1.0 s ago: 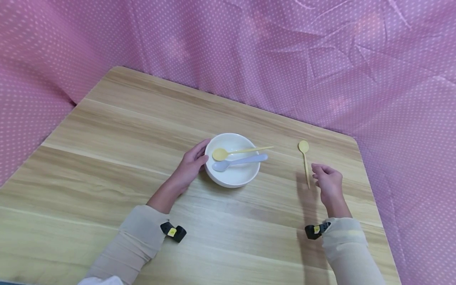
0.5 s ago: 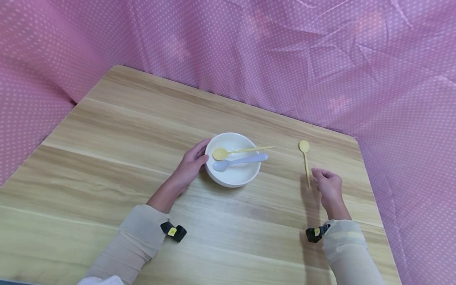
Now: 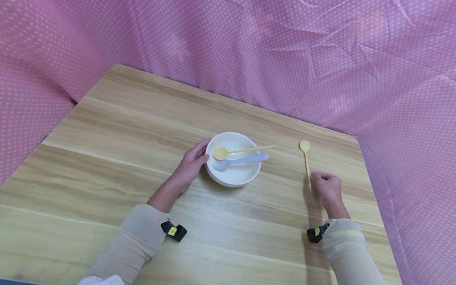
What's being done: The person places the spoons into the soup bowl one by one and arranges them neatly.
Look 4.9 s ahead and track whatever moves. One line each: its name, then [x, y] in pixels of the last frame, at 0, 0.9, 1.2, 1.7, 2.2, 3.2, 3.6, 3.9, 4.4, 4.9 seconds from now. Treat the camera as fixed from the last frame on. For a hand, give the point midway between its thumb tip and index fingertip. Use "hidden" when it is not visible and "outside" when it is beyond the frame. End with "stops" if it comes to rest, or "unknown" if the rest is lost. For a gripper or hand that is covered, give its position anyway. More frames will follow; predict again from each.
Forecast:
yellow long-handled spoon: [306, 162] [306, 162] [306, 162] [306, 161] [306, 161] [307, 158] [309, 157] [312, 156] stops
right hand: [309, 173] [307, 178] [306, 179] [304, 179] [303, 180] [307, 177] [312, 173] [318, 168] [324, 165] [327, 162]

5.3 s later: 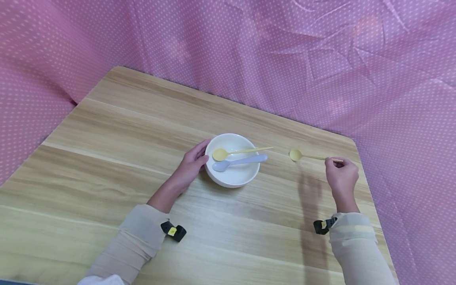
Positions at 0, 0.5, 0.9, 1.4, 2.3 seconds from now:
yellow long-handled spoon: [313, 158] [314, 158] [315, 160] [310, 158] [300, 158]
right hand: [326, 160] [327, 157] [327, 155] [325, 154] [319, 153]

